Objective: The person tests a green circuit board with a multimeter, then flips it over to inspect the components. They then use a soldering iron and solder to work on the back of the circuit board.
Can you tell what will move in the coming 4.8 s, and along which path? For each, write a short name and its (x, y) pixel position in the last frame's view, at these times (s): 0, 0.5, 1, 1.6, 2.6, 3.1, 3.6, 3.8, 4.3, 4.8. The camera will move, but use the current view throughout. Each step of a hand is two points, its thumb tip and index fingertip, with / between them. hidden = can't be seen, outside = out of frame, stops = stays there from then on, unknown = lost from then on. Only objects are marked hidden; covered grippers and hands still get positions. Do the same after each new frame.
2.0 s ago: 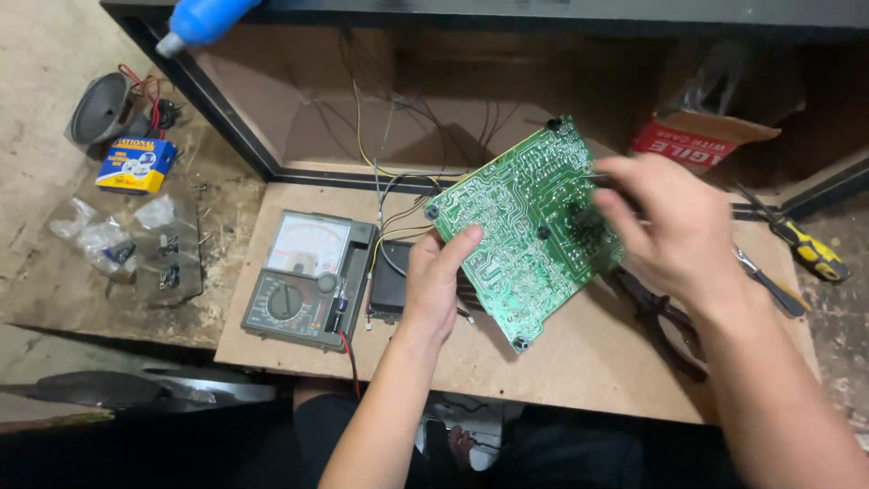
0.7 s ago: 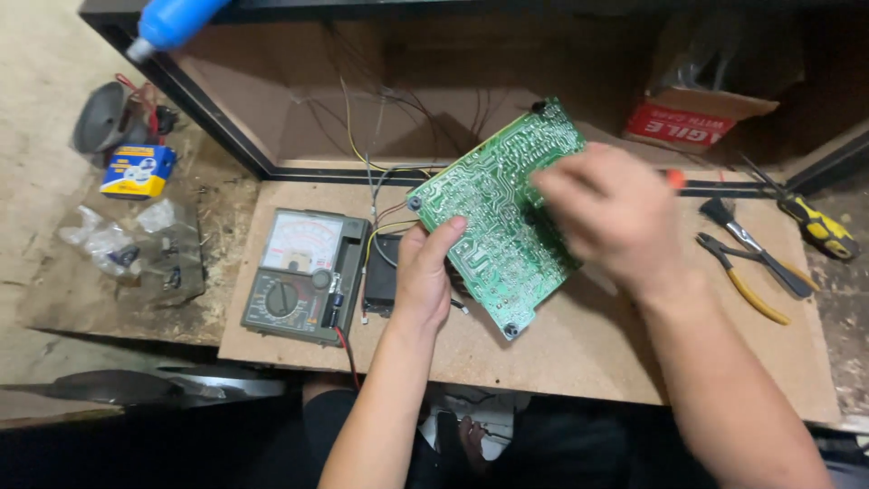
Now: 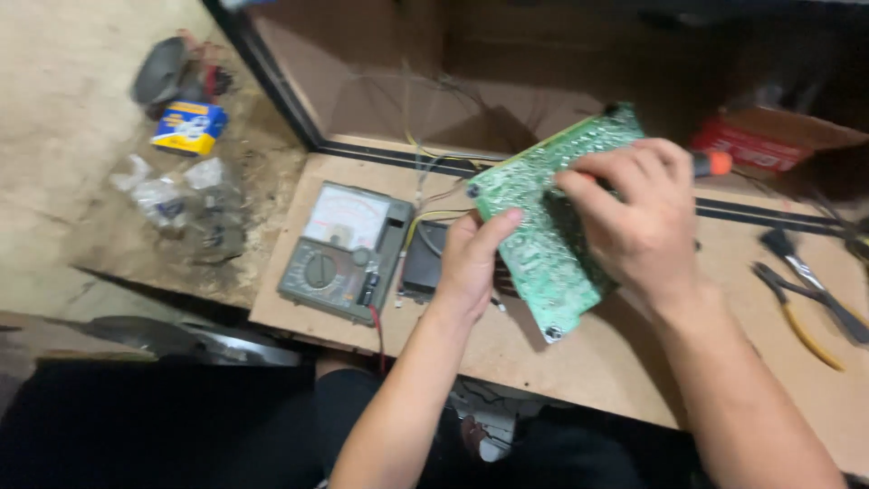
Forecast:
green circuit board: (559, 224) (575, 230) (570, 226) (574, 225) (580, 218) stops
orange and black utility knife: (659, 168) (659, 217) (656, 199) (657, 205) (662, 206) (660, 203) (655, 201) (655, 201) (656, 197) (662, 196)
right hand: (577, 178)/(563, 187) (571, 195)/(564, 195) stops

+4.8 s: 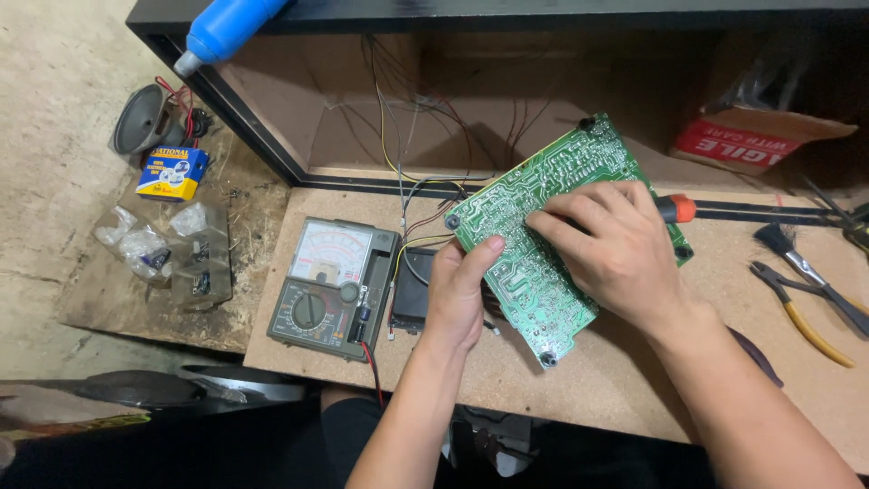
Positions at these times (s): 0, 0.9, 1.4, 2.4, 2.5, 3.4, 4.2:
green circuit board: (554, 238) (554, 236) (566, 223) (559, 224) (559, 225) (552, 227) (582, 271)
orange and black utility knife: (635, 212) (624, 219) (663, 212) (647, 220) (651, 220) (754, 215) (805, 301)
left hand: (512, 229)/(510, 225) (518, 241)/(517, 228) (511, 251)/(516, 228) (515, 251)/(518, 230) (516, 251)/(518, 228) (488, 214)/(493, 217) (558, 340)/(543, 361)
right hand: (550, 221)/(535, 224) (565, 212)/(556, 213) (573, 209)/(565, 207) (559, 211)/(556, 208) (559, 211)/(556, 208) (637, 184)/(630, 173) (660, 283)/(662, 239)

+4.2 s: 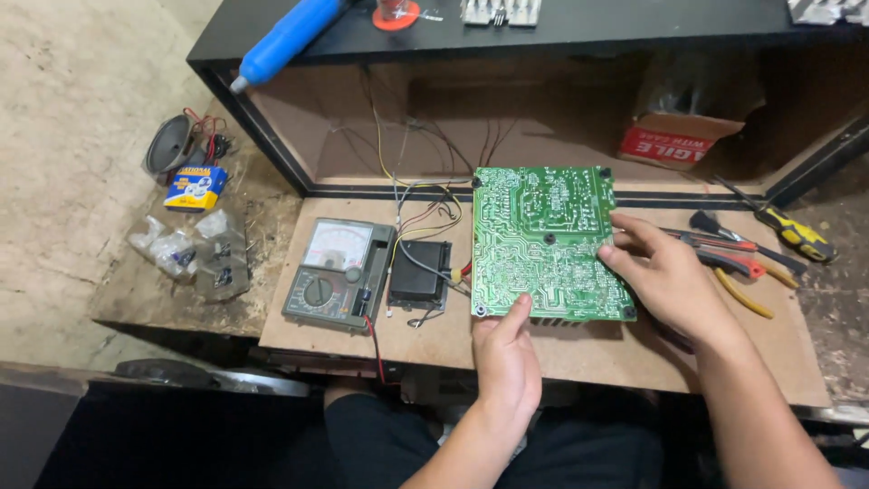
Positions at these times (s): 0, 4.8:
green circuit board: (546, 244) (491, 264)
left hand: (529, 300)/(518, 317) (343, 218)/(334, 187)

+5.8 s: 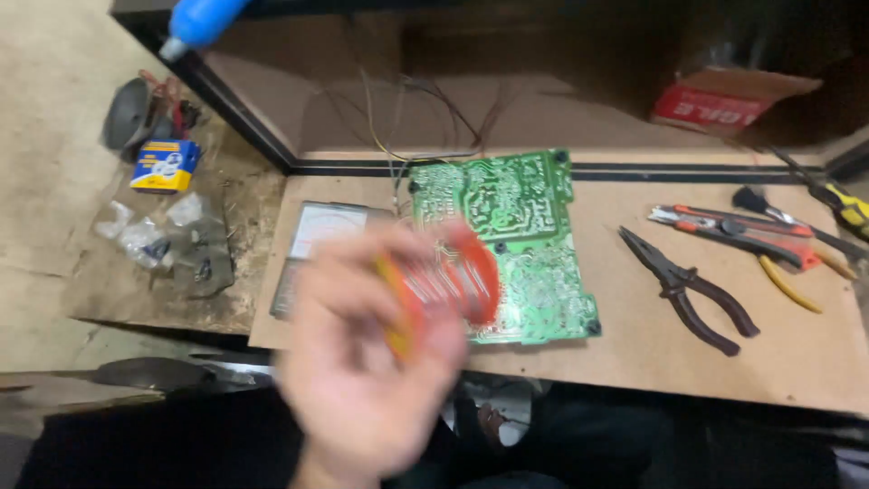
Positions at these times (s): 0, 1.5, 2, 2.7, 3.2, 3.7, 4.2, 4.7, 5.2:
orange solder spool with yellow label: (437, 288) (400, 361) (399, 337) (405, 332) stops
orange-handled soldering iron: hidden (684, 235) (617, 252) (612, 265) (612, 267) (608, 265) (607, 267) stops
left hand: (447, 324)/(403, 316) (437, 358)/(395, 339) (422, 334)/(387, 316) (425, 336)/(392, 313) stops
right hand: outside/(863, 386) (736, 267)/(734, 241) (658, 244)/(650, 236) (660, 260)/(647, 249) (660, 259)/(648, 248) (655, 259)/(642, 250) (654, 258)/(642, 248) (647, 258)/(633, 250) (645, 257)/(634, 250)

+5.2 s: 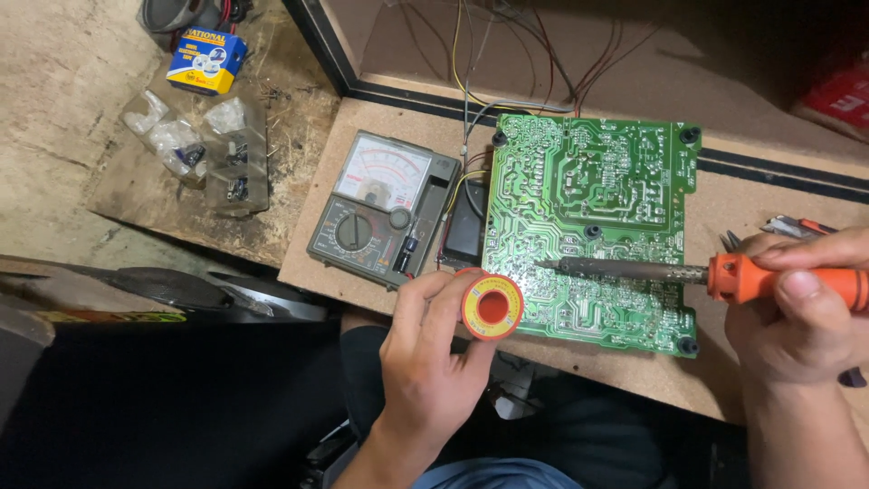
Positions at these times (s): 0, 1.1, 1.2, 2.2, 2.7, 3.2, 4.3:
orange solder spool with yellow label: (490, 306) (419, 150) stops
orange-handled soldering iron: (722, 277) (792, 255) (796, 262) (749, 290) (732, 293) (727, 291) (725, 292)
left hand: (504, 309)/(479, 280) (447, 176)/(394, 116) (444, 197)/(385, 139) (511, 292)/(519, 281) (508, 292)/(516, 273) (510, 293)/(517, 282) (512, 295)/(520, 282)
right hand: (792, 277)/(774, 264) outside outside (838, 316)/(813, 287) (811, 308)/(791, 279) (802, 303)/(785, 275) (792, 305)/(782, 282)

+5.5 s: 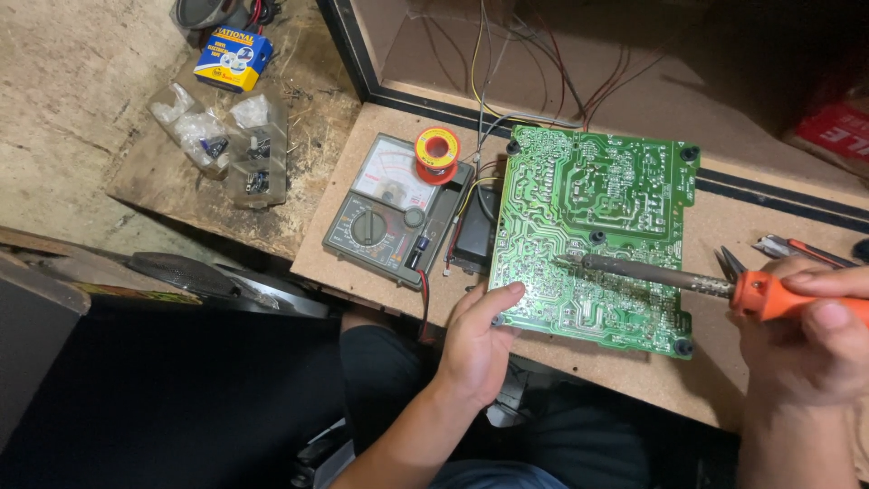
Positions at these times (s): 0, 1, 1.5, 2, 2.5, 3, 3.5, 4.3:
orange-handled soldering iron: (744, 293) (845, 391) (692, 346) (683, 346) (651, 368) (646, 371) (655, 361) (848, 402)
left hand: (515, 289)/(521, 285) (515, 289)/(521, 272) (512, 285)/(517, 270) (513, 285)/(518, 274) (516, 287)/(520, 275) (519, 288)/(523, 272) (517, 287)/(521, 269) (497, 287)/(504, 266)
right hand: (820, 310)/(797, 293) (850, 408)/(855, 410) (729, 370)/(736, 344) (719, 366)/(728, 343) (663, 394)/(679, 364) (660, 391)/(680, 376) (680, 376)/(691, 355) outside

